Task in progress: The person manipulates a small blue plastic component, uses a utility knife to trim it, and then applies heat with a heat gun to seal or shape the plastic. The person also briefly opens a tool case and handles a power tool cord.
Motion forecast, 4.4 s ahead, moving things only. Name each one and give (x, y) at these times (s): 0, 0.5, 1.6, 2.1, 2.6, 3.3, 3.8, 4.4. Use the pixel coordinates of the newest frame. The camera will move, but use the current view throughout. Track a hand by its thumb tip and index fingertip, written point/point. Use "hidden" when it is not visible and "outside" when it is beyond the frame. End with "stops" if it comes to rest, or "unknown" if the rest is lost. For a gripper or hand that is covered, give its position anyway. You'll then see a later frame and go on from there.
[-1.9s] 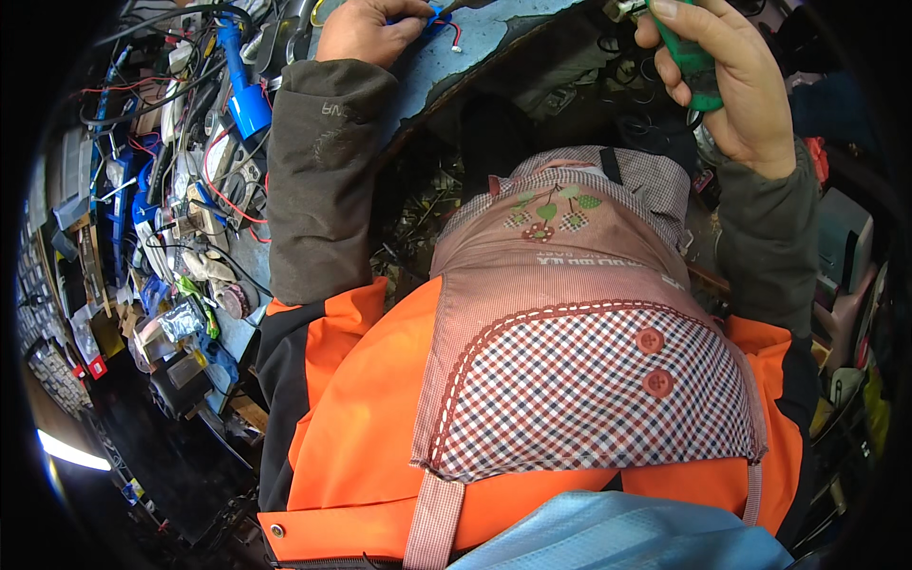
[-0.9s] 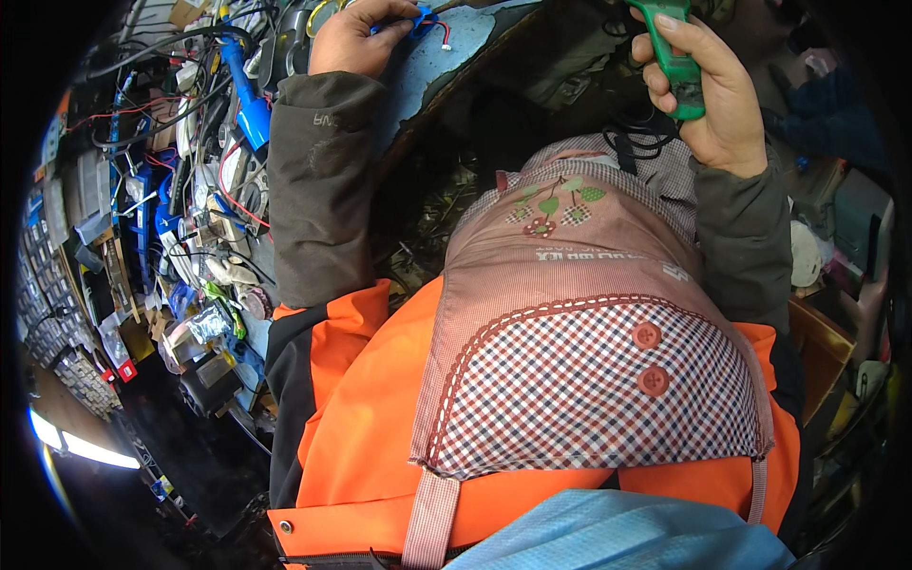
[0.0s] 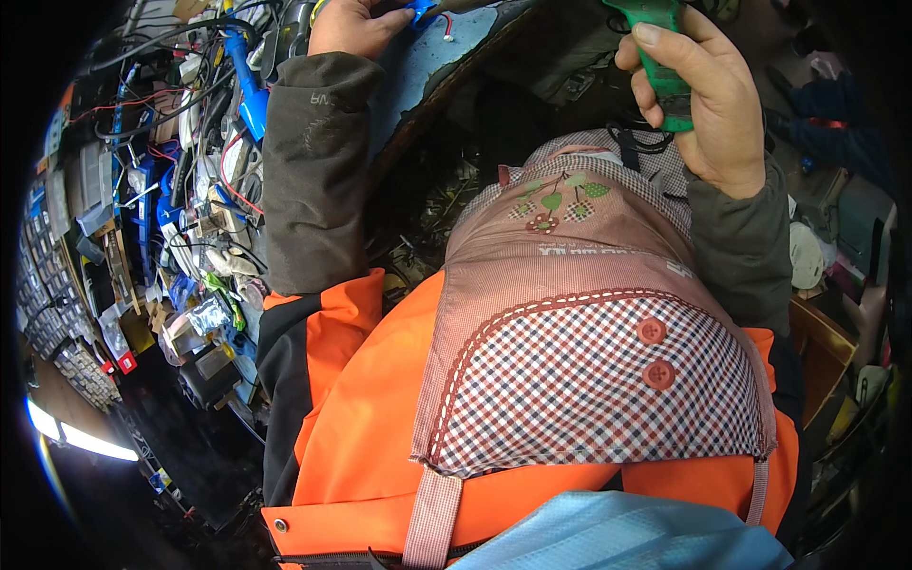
metal heat gun with green handle: (660, 50) (658, 43) (669, 55) (660, 15) outside outside (685, 2) (702, 15)
left hand: (405, 15)/(406, 4) (408, 16)/(406, 11) (410, 12)/outside (409, 10)/outside (413, 17)/outside (411, 14)/outside (411, 16)/outside (411, 17)/outside
right hand: (651, 25)/(635, 12) (650, 18)/(637, 12) (669, 26)/(649, 18) outside outside outside outside outside

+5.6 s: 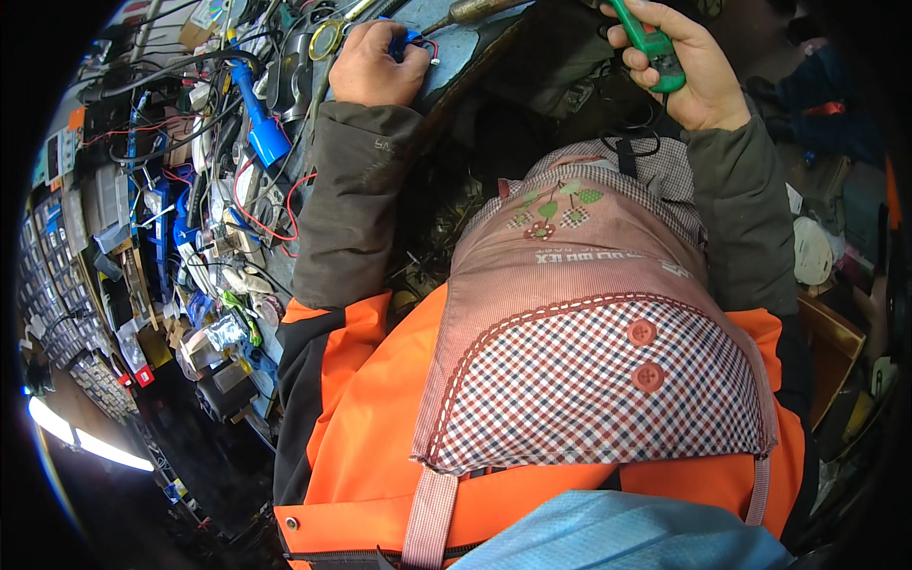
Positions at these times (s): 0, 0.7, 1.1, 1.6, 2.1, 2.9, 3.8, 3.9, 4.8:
metal heat gun with green handle: (646, 38) (640, 45) (653, 38) (629, 30) (641, 28) (644, 46) (613, 34) (606, 33) outside
left hand: (415, 42)/(402, 28) (414, 42)/(400, 28) (408, 50)/(404, 22) (413, 51)/(408, 24) (397, 52)/(422, 31) (411, 50)/(408, 24) (408, 52)/(401, 30) (407, 53)/(400, 32) (412, 64)/(405, 38)
right hand: (637, 5)/(620, 11) (630, 13)/(613, 17) (663, 34)/(623, 28) (650, 71)/(619, 63) (664, 71)/(640, 70) (658, 87)/(626, 75) (636, 77)/(605, 72) (631, 76)/(601, 71) (694, 20)/(663, 10)

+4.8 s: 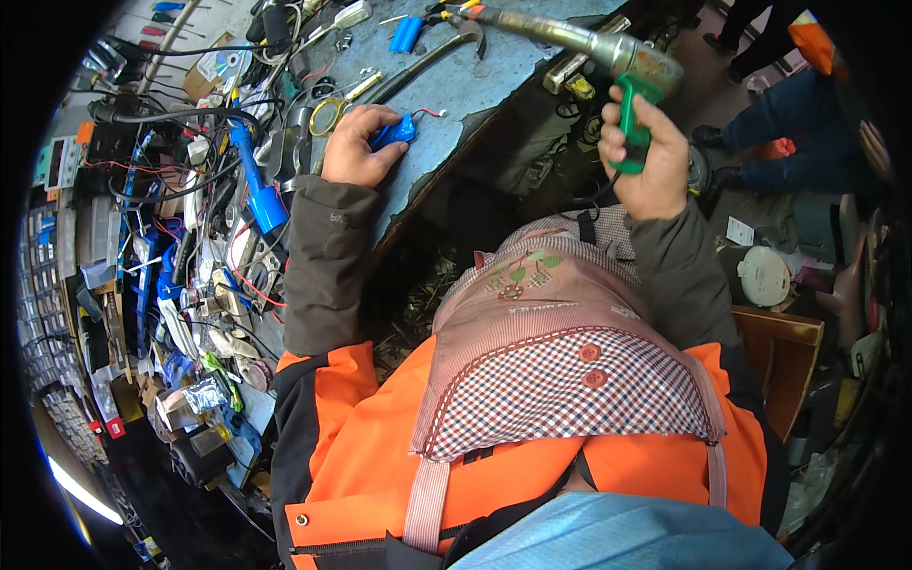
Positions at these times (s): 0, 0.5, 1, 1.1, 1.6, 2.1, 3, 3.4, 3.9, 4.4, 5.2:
blue shrink-wrapped battery pack with wire: (395, 133) (398, 133) (391, 117) (395, 120) (400, 137) (401, 143) (410, 140) (413, 134) stops
metal heat gun with green handle: (624, 61) (579, 16) outside outside outside outside outside outside outside outside outside
left hand: (401, 147)/(396, 122) (389, 146)/(401, 113) (388, 132)/(382, 105) (393, 131)/(385, 108) (391, 127)/(394, 114) (399, 123)/(398, 109) (406, 154)/(400, 128) (404, 155)/(406, 129) (406, 153)/(409, 137) (409, 146)/(411, 140) (408, 145)/(411, 134)
right hand: (638, 96)/(612, 91) outside (461, 49)/(452, 19) (410, 102)/(397, 81) (402, 122)/(396, 106) (405, 119)/(405, 121) (414, 124)/(429, 128) (417, 120)/(432, 133) (420, 126)/(424, 133) (447, 85)/(447, 88) outside

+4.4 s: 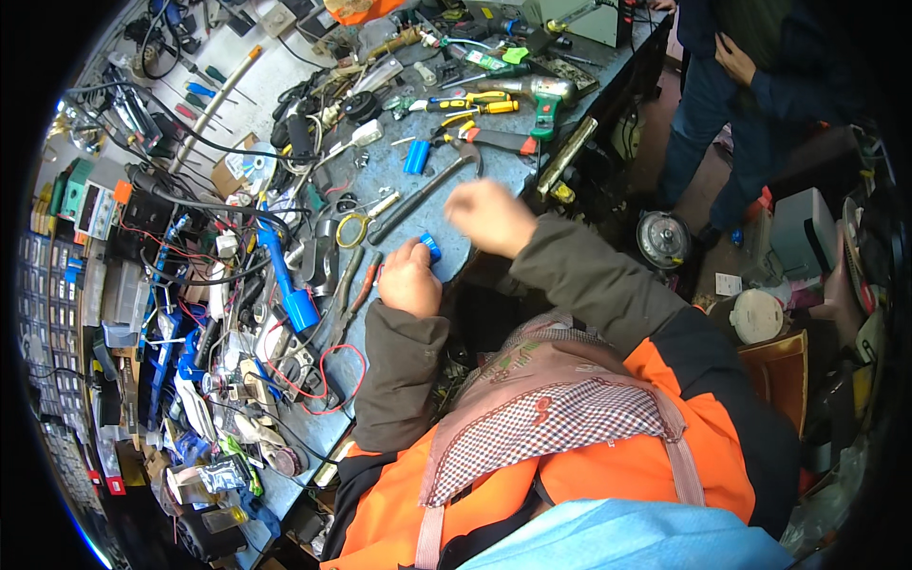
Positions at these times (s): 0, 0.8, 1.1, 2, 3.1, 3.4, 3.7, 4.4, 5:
metal heat gun with green handle: (543, 93) (553, 63) (571, 128) (469, 183) (537, 197) (559, 202) (577, 223) (582, 226) (583, 237)
left hand: (425, 257)/(427, 252) (425, 256)/(428, 247) (423, 260)/(427, 250) (433, 264)/(430, 246) (424, 252)/(421, 241) (424, 251)/(423, 235) (422, 247)/(428, 229) (418, 250)/(422, 225) (416, 246)/(418, 228)
right hand: (456, 204)/(456, 206) (544, 102)/(551, 100) (572, 140)/(557, 130) (494, 209)/(487, 181) (523, 208)/(516, 186) (549, 203)/(545, 198) (559, 207)/(554, 206) (590, 229)/(575, 232) (585, 231)/(580, 243)

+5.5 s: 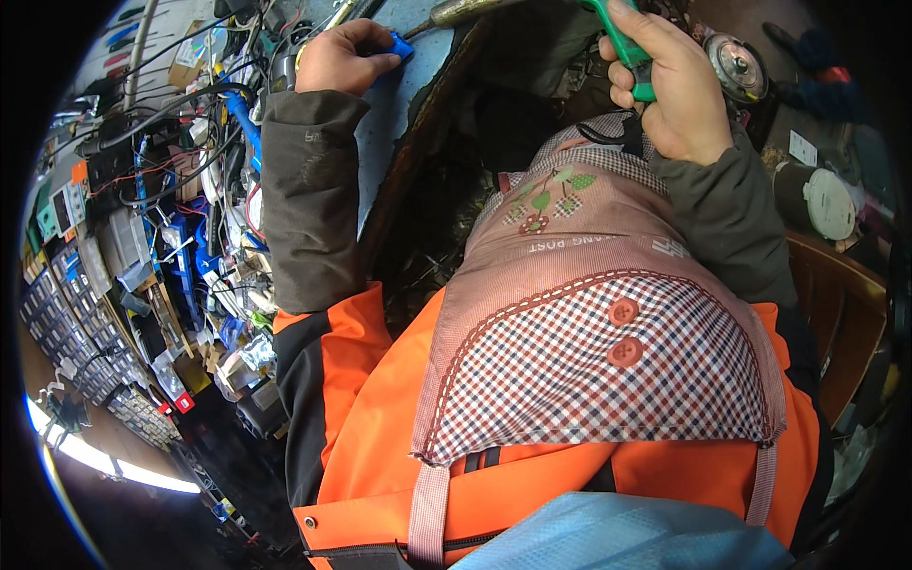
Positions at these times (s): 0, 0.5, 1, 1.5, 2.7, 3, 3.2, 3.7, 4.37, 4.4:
blue shrink-wrapped battery pack with wire: (398, 46) (396, 46) (394, 48) (390, 50) (389, 51) (388, 49) (394, 51) (411, 60) stops
metal heat gun with green handle: (616, 21) (624, 21) (614, 22) (620, 29) outside outside outside outside outside outside
left hand: (394, 57)/(388, 41) (388, 58)/(386, 43) (392, 59)/(388, 41) (385, 63)/(380, 49) (390, 62)/(377, 38) (399, 59)/(385, 40) (399, 60)/(387, 40) (398, 62)/(402, 36) stops
right hand: (623, 6)/(617, 25) (631, 13)/(623, 26) (624, 14)/(616, 26) outside/(609, 6) outside outside outside outside outside outside

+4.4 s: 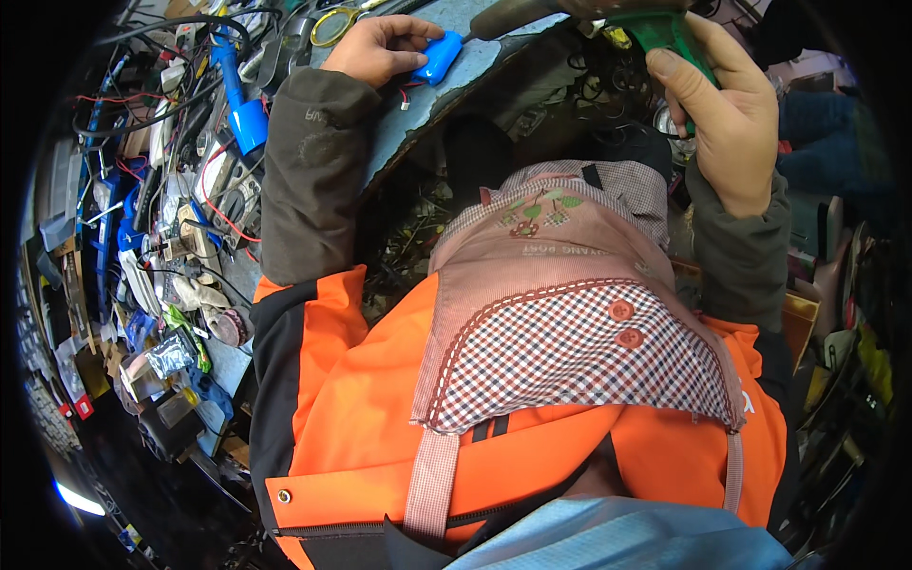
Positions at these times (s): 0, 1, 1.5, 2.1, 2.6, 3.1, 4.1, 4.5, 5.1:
blue shrink-wrapped battery pack with wire: (437, 57) (434, 57) (434, 57) (433, 59) (434, 59) (418, 87) (436, 59) (425, 48) (423, 48)
metal heat gun with green handle: (641, 19) (636, 66) (639, 59) (641, 69) (638, 78) (628, 112) (630, 89) (629, 85) (627, 74)
left hand: (423, 58)/(439, 34) (418, 58)/(435, 36) (416, 60)/(435, 37) (417, 61)/(438, 39) (417, 62)/(440, 38) (405, 71)/(423, 50) (436, 82)/(424, 57) (419, 72)/(418, 39) (416, 70)/(417, 39)
right hand: (661, 61)/(658, 21) (658, 131)/(662, 89) (658, 122)/(661, 81) (655, 131)/(660, 94) (648, 139)/(658, 98) (634, 156)/(648, 118) (633, 148)/(647, 118) (644, 150)/(657, 100) (630, 145)/(645, 101)

